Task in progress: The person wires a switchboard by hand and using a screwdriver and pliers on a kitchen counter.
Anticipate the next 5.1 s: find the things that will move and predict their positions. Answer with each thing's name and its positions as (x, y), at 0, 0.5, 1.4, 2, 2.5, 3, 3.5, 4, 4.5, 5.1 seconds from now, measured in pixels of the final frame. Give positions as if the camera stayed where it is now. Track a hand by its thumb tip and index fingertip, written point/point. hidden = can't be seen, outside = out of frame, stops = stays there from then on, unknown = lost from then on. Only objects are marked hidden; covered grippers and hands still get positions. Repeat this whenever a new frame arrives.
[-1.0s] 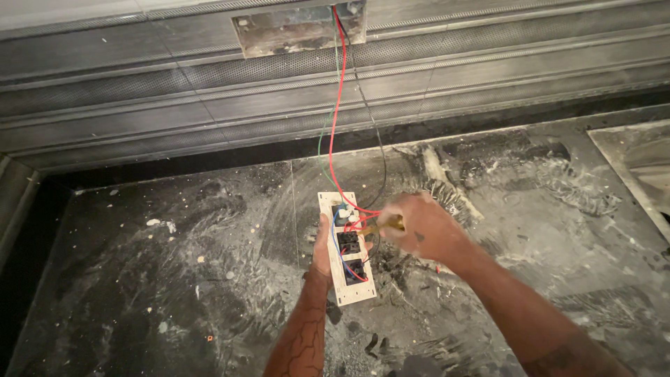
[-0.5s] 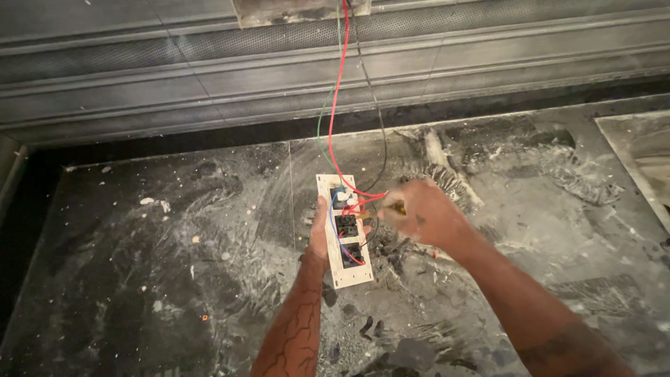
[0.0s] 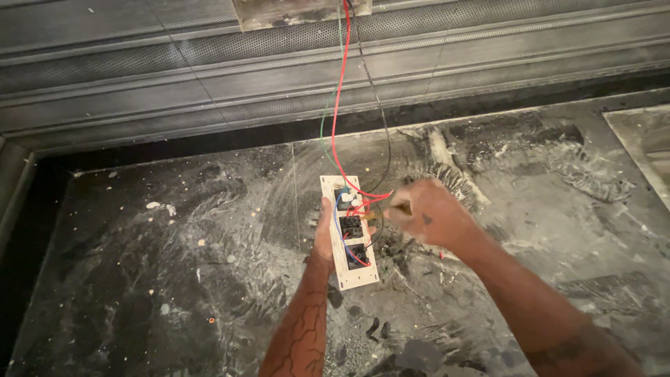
yellow screwdriver: (381, 214) (383, 209) (370, 208) (361, 212) (362, 211) (385, 189) (380, 196) (381, 178) (381, 174) (372, 178)
long red wire: (336, 110) (336, 110) (336, 110) (348, 87) (352, 87) (355, 86) (363, 92) (360, 92) (344, 94) (336, 95)
right hand: (387, 215)/(395, 213) (391, 209)/(399, 213) (379, 220)/(376, 209) (374, 222)/(373, 205) (376, 227)/(379, 204) (381, 201)/(392, 198) (380, 220)/(380, 214) (365, 206)/(365, 207) (366, 197)/(375, 201) (358, 194)/(366, 195)

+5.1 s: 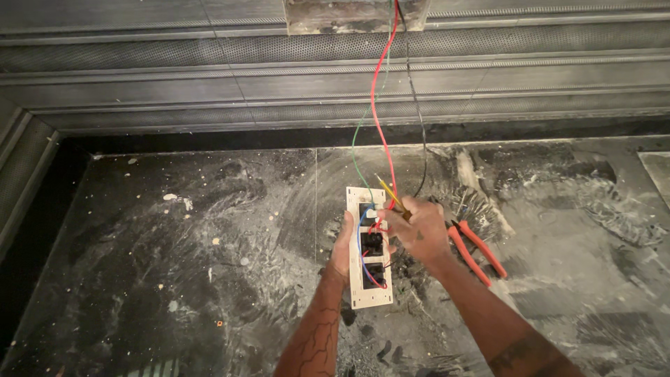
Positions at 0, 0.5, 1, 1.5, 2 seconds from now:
yellow screwdriver: (395, 198) (391, 193) (382, 191) (382, 194) (369, 192)
left hand: (342, 212)/(383, 215) (342, 212)/(381, 213) (342, 214)/(378, 215) (352, 218)/(379, 222) (370, 228)/(377, 223)

